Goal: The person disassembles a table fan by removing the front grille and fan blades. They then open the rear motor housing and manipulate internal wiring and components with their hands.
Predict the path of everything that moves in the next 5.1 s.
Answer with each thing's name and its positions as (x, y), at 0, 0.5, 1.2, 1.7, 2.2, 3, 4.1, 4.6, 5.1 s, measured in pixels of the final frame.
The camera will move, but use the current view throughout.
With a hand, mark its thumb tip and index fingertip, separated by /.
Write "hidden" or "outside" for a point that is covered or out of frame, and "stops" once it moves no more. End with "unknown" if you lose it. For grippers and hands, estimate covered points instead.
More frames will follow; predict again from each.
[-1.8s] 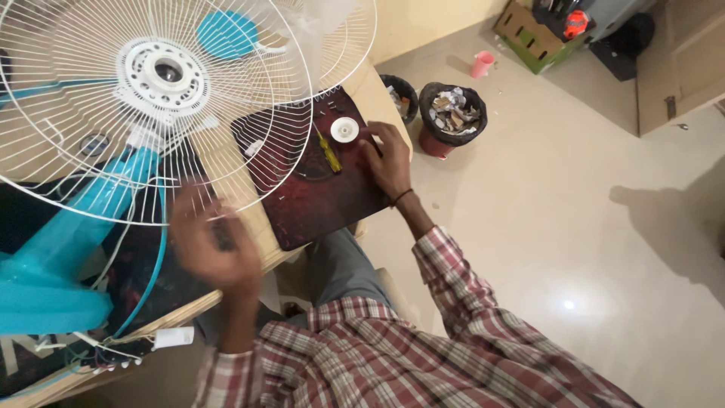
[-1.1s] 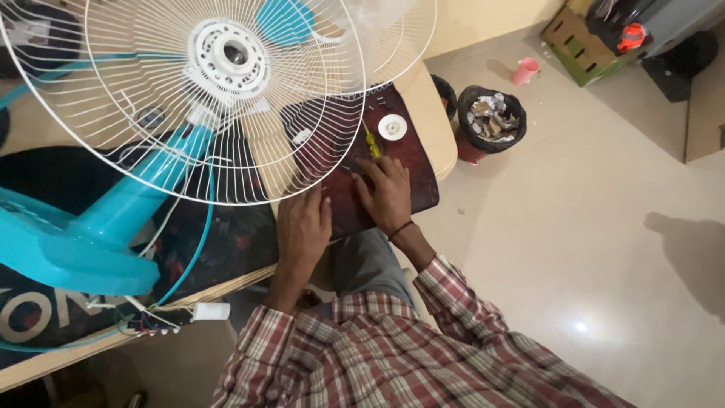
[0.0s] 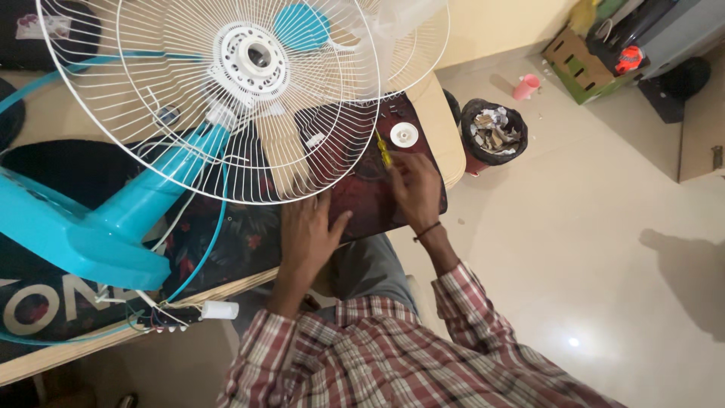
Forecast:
teal table fan with white rear grille: (215, 131) (215, 131) (215, 131) (215, 131) (215, 131) (215, 131) (204, 122) (214, 125) (214, 124)
left hand: (350, 211)/(327, 181) (335, 225)/(337, 217) (335, 192)/(327, 166) (315, 211)/(304, 187) (292, 232)/(280, 207) (243, 228)/(195, 189) outside outside/(15, 152) outside/(4, 169)
right hand: (389, 167)/(392, 155) (422, 174)/(423, 168) (392, 197)/(399, 175) (368, 193)/(369, 188) (381, 106)/(392, 79) (325, 114)/(358, 60) (384, 124)/(416, 105) (357, 141)/(352, 137) (346, 142)/(346, 125)

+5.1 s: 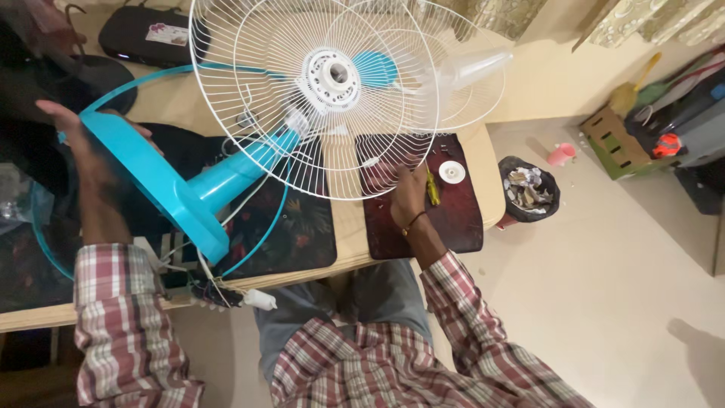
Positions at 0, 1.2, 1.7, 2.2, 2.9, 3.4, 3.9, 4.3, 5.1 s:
teal table fan with white rear grille: (288, 135) (279, 128) (276, 125) (272, 105) (284, 105) (282, 111) (260, 117) stops
black switch block with white buttons: (215, 296) (225, 306) (224, 308) (249, 300) (265, 288) (264, 284) (258, 287) (258, 287) (274, 260)
white cylindrical capacitor: (261, 299) (264, 303) hidden hidden (265, 309) (263, 308) (260, 312) (260, 312) (266, 324)
left hand: (44, 124)/(133, 146) (45, 151)/(95, 141) (59, 152)/(87, 137) (95, 130)/(128, 157) (150, 111)/(185, 138) (150, 109)/(191, 128) (131, 147)/(145, 132) (189, 222)/(190, 211) (169, 229)/(177, 221)
right hand: (398, 165)/(400, 151) (408, 128)/(412, 108) (398, 106)/(399, 87) (391, 53)/(390, 39) (397, 28)/(391, 32) (397, 56)/(394, 65) (390, 118)/(399, 90) (271, 294)/(266, 255) (285, 271)/(271, 249)

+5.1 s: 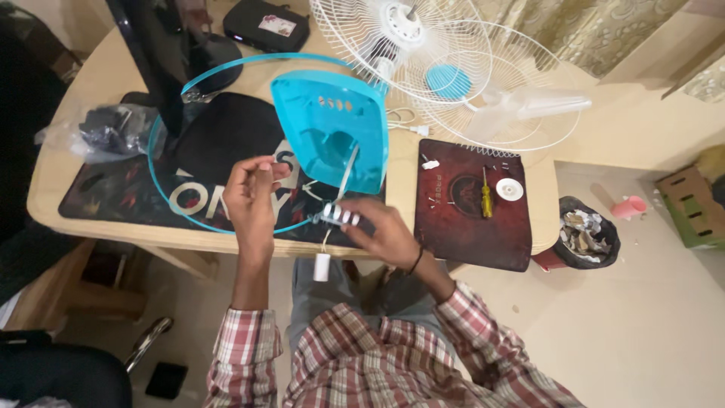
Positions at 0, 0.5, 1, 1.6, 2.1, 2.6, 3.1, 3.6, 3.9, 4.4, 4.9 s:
teal table fan with white rear grille: (358, 91) (365, 95) (400, 95) (409, 103) stops
black switch block with white buttons: (339, 216) (352, 181) (405, 163) (430, 156) (420, 148) (423, 139) (416, 138) (417, 135) (415, 131) stops
white cylindrical capacitor: (322, 267) (339, 249) (374, 216) (406, 214) (406, 213) (412, 205) (375, 213) (367, 165) hidden hidden hidden
left hand: (266, 165)/(271, 162) (314, 114)/(303, 91) (371, 107)/(358, 96) (382, 127)/(369, 112) (389, 176)/(376, 152) (422, 217)/(386, 174) (376, 211)/(374, 182) (389, 150)/(380, 133) (388, 142)/(386, 139) (386, 138)/(382, 134) (387, 135)/(382, 130)
right hand: (346, 228)/(339, 205) (359, 191)/(355, 170) (412, 169)/(412, 151) (439, 157)/(447, 145) (431, 145)/(439, 135) (436, 134)/(446, 126) (440, 126)/(441, 128) (434, 144)/(439, 127) (430, 142)/(435, 128) (433, 144)/(438, 135) (435, 137)/(445, 134)

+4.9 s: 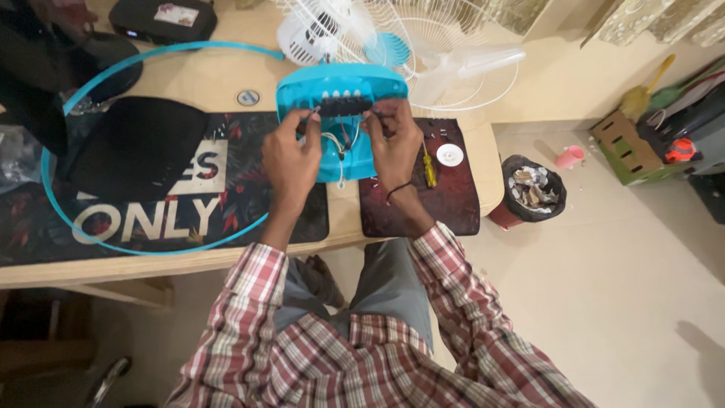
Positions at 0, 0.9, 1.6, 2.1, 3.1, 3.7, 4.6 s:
teal table fan with white rear grille: (338, 79) (338, 79) (335, 73) (335, 65) (362, 55) (361, 61) (346, 67)
black switch block with white buttons: (343, 105) (345, 103) (340, 102) (338, 86) (365, 68) (358, 72) (350, 77)
left hand: (316, 116)/(311, 112) (315, 115)/(303, 105) (320, 118)/(291, 80) (302, 106)/(293, 69) (333, 79)/(285, 42) (325, 78)/(292, 56) (342, 151)/(336, 116)
right hand: (369, 112)/(378, 108) (368, 111)/(377, 106) (367, 110)/(419, 84) (365, 96)/(384, 65) (391, 78)/(420, 50) (383, 82)/(422, 44) (376, 84)/(418, 48)

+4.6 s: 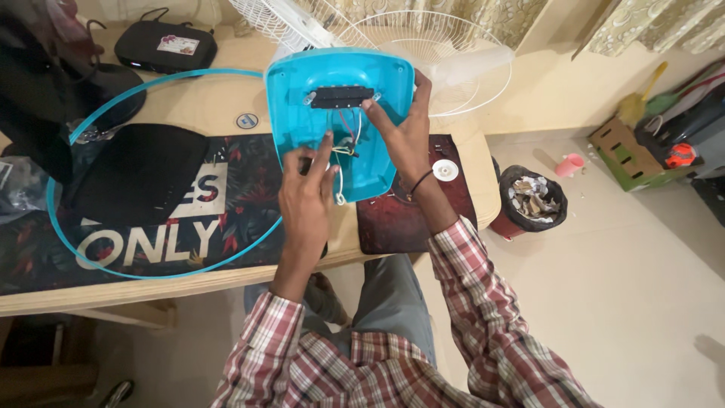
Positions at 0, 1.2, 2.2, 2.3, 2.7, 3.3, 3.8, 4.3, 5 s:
white cylindrical capacitor: hidden (331, 116) (326, 115) (330, 121) (321, 174) (342, 180) (344, 182) stops
left hand: (337, 167)/(329, 134) (338, 128)/(328, 117) (325, 145)/(331, 115) (331, 151)/(329, 117) (295, 123)/(283, 97) (345, 98)/(301, 43) (332, 107)/(314, 70) (335, 115)/(312, 82) (340, 107)/(326, 93)

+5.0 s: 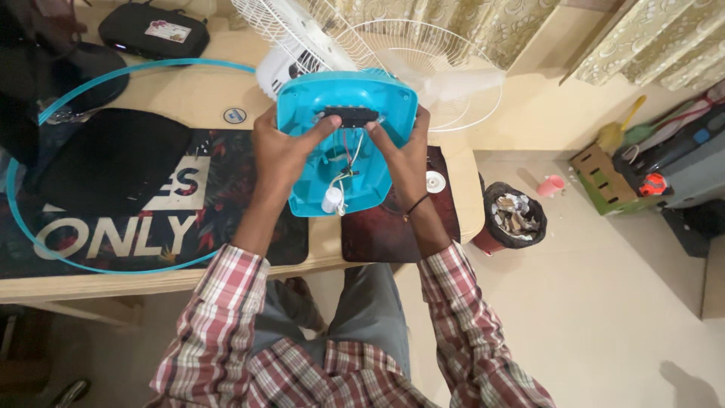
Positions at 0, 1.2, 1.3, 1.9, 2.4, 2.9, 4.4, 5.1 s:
black switch block with white buttons: (350, 117) (343, 106) (343, 108) (341, 114) (343, 113) (332, 109) (344, 114) (344, 110)
small silver screw: hidden (383, 205) (383, 205) (383, 205) (388, 210) (411, 191) (409, 182) (407, 114)
left hand: (334, 121)/(321, 106) (329, 110)/(315, 100) (330, 113)/(315, 100) (329, 118)/(313, 104) (329, 115)/(312, 106) (317, 114)/(300, 105) (328, 120)/(313, 110) (328, 115)/(312, 104)
right hand: (371, 126)/(401, 100) (416, 236)/(415, 234) (413, 229)/(412, 226) (453, 172)/(454, 168) (391, 210)/(392, 203) (411, 195)/(414, 189) (415, 186)/(414, 180) (409, 123)/(413, 114)

